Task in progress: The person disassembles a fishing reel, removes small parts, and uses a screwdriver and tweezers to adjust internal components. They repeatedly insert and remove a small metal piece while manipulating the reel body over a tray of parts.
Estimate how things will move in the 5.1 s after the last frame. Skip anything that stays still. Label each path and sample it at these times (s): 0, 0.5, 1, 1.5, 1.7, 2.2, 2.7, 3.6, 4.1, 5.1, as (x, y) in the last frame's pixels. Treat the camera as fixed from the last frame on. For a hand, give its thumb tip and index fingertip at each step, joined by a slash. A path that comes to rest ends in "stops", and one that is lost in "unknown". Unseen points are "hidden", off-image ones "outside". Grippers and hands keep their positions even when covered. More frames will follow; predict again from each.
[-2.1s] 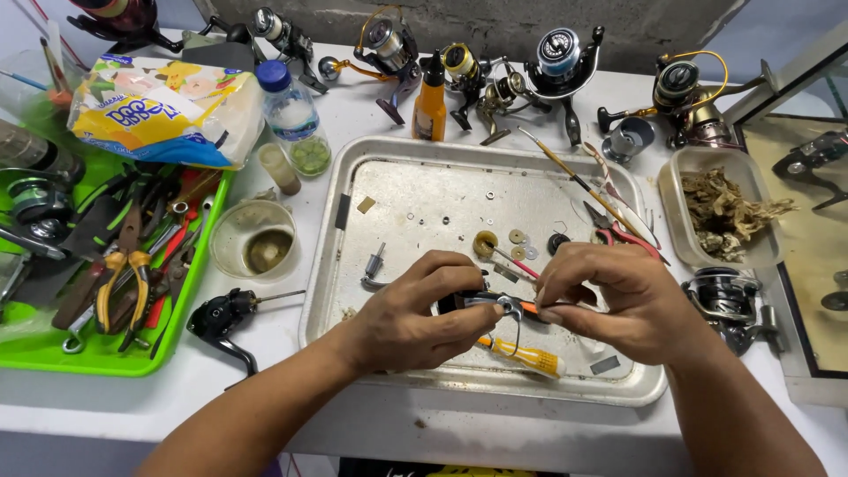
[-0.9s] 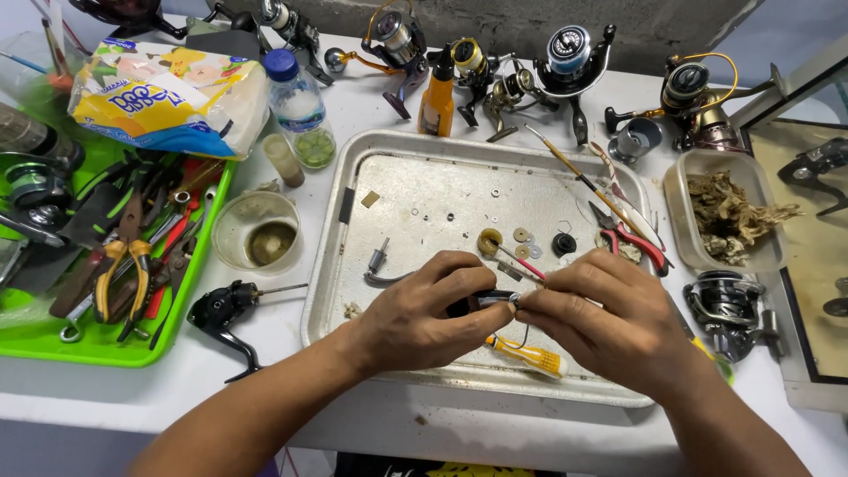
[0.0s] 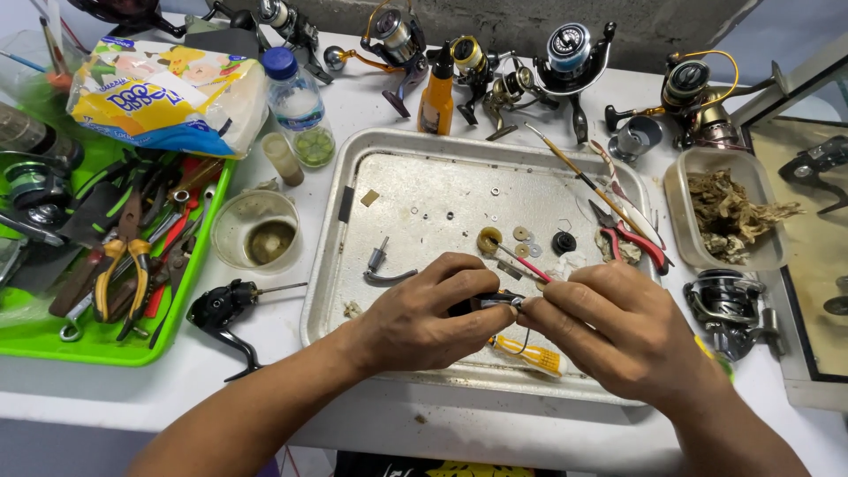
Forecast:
black reel rotor with wire bail: (474, 305) (474, 305) (476, 305) (476, 306) (476, 306) (477, 306) (476, 302) (435, 265) (447, 297) (449, 293)
yellow screwdriver: (526, 352) (526, 352) (526, 352) (526, 352) (526, 352) (526, 352) (526, 352) (505, 344) (598, 268) (618, 265)
left hand: (499, 313)/(508, 311) (497, 313)/(508, 311) (497, 314)/(509, 312) (498, 313)/(511, 311) (499, 312)/(511, 313) (498, 310)/(513, 311) (500, 318)/(509, 305) (434, 271)/(450, 240) (466, 307)/(485, 295) (467, 307)/(503, 260)
right hand: (535, 318)/(532, 303) (538, 318)/(533, 308) (534, 313)/(533, 302) (539, 313)/(531, 303) (528, 318)/(527, 304) (546, 322)/(531, 305) (520, 319)/(531, 287) (511, 358)/(530, 346) (616, 294)/(596, 256) (631, 288)/(619, 249)

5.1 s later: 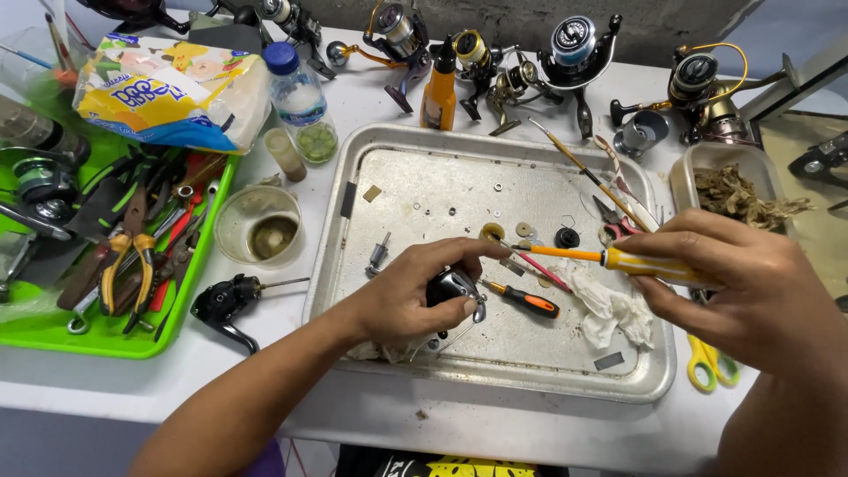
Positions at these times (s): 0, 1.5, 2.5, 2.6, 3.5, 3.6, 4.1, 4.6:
black reel rotor with wire bail: (452, 289) (460, 315) (459, 311) (460, 310) (459, 303) (459, 301) (458, 295) (454, 281)
yellow screwdriver: (623, 261) (590, 312) (583, 304) (585, 311) (587, 303) (585, 297) (587, 297) (607, 274)
left hand: (469, 303)/(506, 256) (476, 330)/(489, 320) (475, 328)/(489, 304) (476, 326)/(487, 301) (476, 319)/(485, 291) (475, 320)/(484, 291) (477, 314)/(480, 285) (474, 296)/(470, 267)
right hand: (635, 284)/(623, 245) (613, 327)/(588, 310) (620, 334)/(613, 284) (622, 315)/(612, 280) (647, 299)/(694, 314) (660, 307)/(642, 264) (662, 308)/(662, 263) (689, 256)/(664, 248)

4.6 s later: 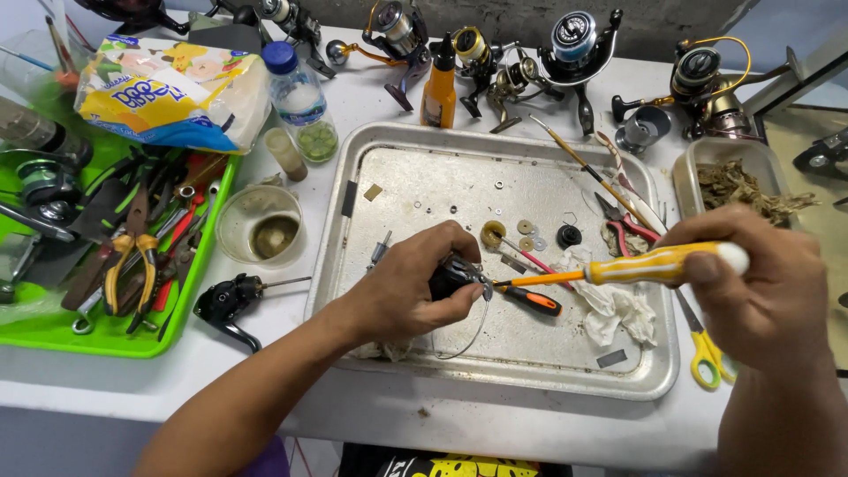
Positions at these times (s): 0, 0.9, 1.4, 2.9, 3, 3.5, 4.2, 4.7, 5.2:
black reel rotor with wire bail: (456, 278) (467, 298) (470, 309) (457, 316) (456, 315) (460, 316) (456, 276) (465, 297) (465, 292)
yellow screwdriver: (610, 270) (537, 334) (513, 336) stops
small pink-handled brush: (535, 261) (535, 261) (535, 261) (535, 261) (535, 261) (535, 261) (532, 258) (544, 240) (551, 239)
left hand: (476, 293)/(472, 265) (496, 316)/(482, 265) (490, 308)/(497, 315) (486, 359)/(485, 370) (483, 361)/(485, 371) (483, 360)/(485, 371) (478, 277)/(469, 254) (492, 304)/(477, 278) (493, 300)/(481, 272)
right hand: (692, 251)/(667, 244) (556, 358)/(545, 327) (522, 314)/(526, 306) (515, 326)/(523, 320) (518, 326)/(524, 317) (520, 329)/(519, 315) (530, 237)/(538, 226) (546, 252)/(526, 260) (534, 248)/(523, 262)

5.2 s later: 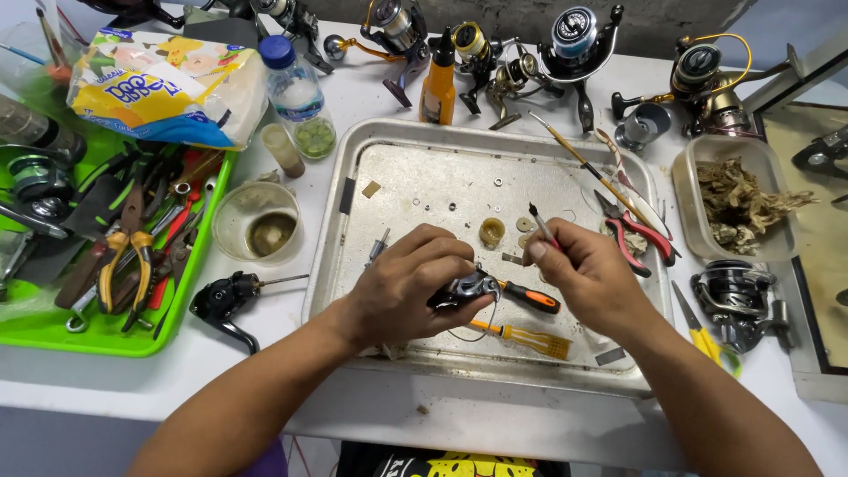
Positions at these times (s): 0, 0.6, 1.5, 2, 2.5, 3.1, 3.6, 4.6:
black reel rotor with wire bail: (462, 290) (452, 259) (451, 268) (455, 273) (456, 275) (457, 273) (456, 272) hidden
small pink-handled brush: (550, 237) (553, 209) (532, 221) (534, 221) (554, 210) (538, 324) (527, 338) (539, 328)
left hand: (491, 298)/(479, 270) (472, 264)/(464, 229) (468, 265)/(475, 238) (469, 272)/(477, 245) (470, 275)/(478, 248) (480, 280)/(473, 232) (478, 279)/(472, 234) (480, 281)/(487, 274)
right hand: (533, 246)/(522, 260) (584, 219)/(530, 183) (516, 222)/(504, 215) (517, 225)/(505, 217) (536, 214)/(524, 213) (511, 312)/(509, 302) (505, 322)/(502, 310) (522, 320)/(509, 300)

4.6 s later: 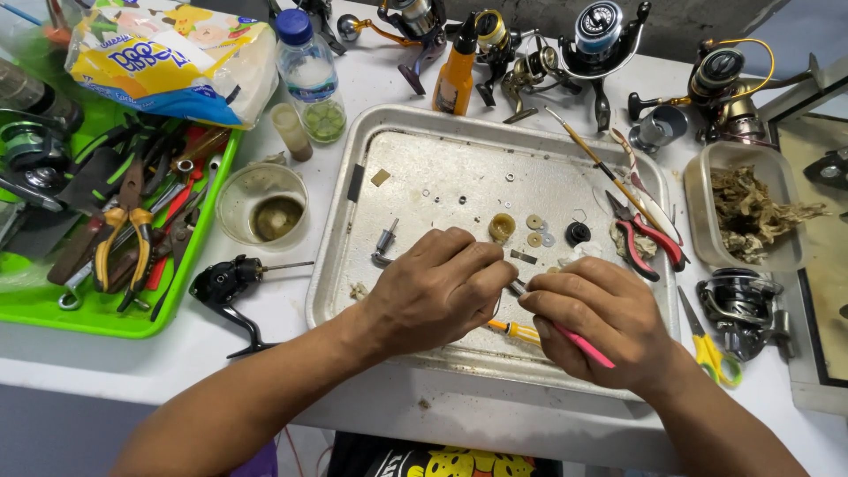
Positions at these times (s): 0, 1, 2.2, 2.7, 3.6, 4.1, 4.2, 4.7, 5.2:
black reel rotor with wire bail: hidden (454, 246) (456, 252) (455, 253) (457, 272) (463, 277) (463, 277) (466, 279) (466, 283)
yellow screwdriver: (519, 333) (519, 333) (519, 333) (519, 333) (612, 271) (611, 277) stops
small pink-handled brush: (564, 330) (618, 204) (535, 247) (546, 253) stops
left hand: (495, 278)/(506, 271) (479, 251)/(465, 213) (480, 259)/(469, 219) (479, 258)/(471, 220) (488, 279)/(471, 246) (491, 286)/(476, 253) (491, 288)/(478, 254) (492, 291)/(483, 257) (491, 295)/(486, 257)
right hand: (540, 320)/(527, 299) (590, 203)/(573, 190) (537, 255)/(543, 248) (546, 274)/(552, 270) (623, 285)/(626, 257) (620, 289)/(621, 263) (619, 290)/(622, 264) (640, 285)/(634, 269) (627, 289)/(623, 281)

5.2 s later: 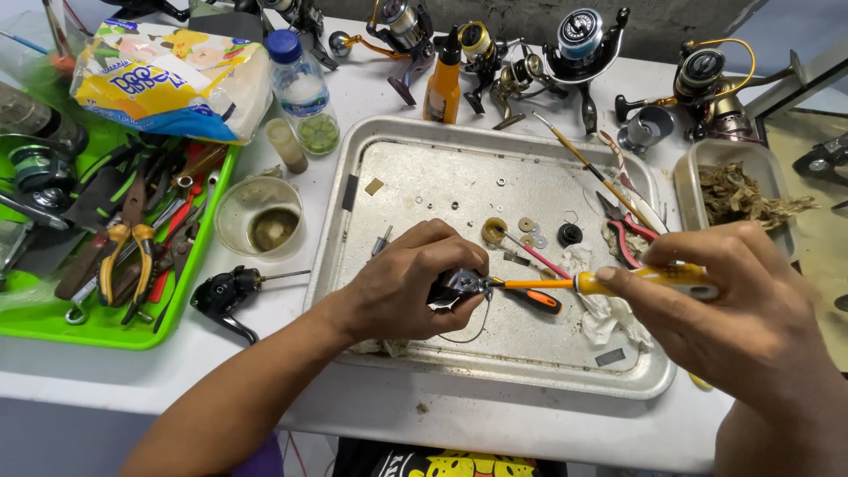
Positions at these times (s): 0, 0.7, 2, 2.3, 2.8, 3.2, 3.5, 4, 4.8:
black reel rotor with wire bail: (456, 288) (454, 288) hidden (454, 286) (427, 247) (447, 267) (457, 273) (508, 266) (477, 274)
yellow screwdriver: (591, 282) (585, 298) (563, 310) (572, 292) (503, 326) (509, 341) stops
left hand: (482, 298)/(473, 261) (474, 288)/(475, 269) (471, 286)/(481, 289) (475, 289)/(476, 269) (411, 189)/(415, 175) (433, 211)/(450, 216) (428, 226)/(451, 229) (432, 202)/(437, 217) (499, 306)/(458, 201)
right hand: (611, 288)/(607, 280) (587, 323)/(584, 283) (545, 330)/(545, 308) (555, 307)/(545, 287) (495, 339)/(503, 323) (463, 344)/(478, 313) (469, 329)/(477, 299) (528, 288)/(529, 267) (521, 287)/(525, 275)

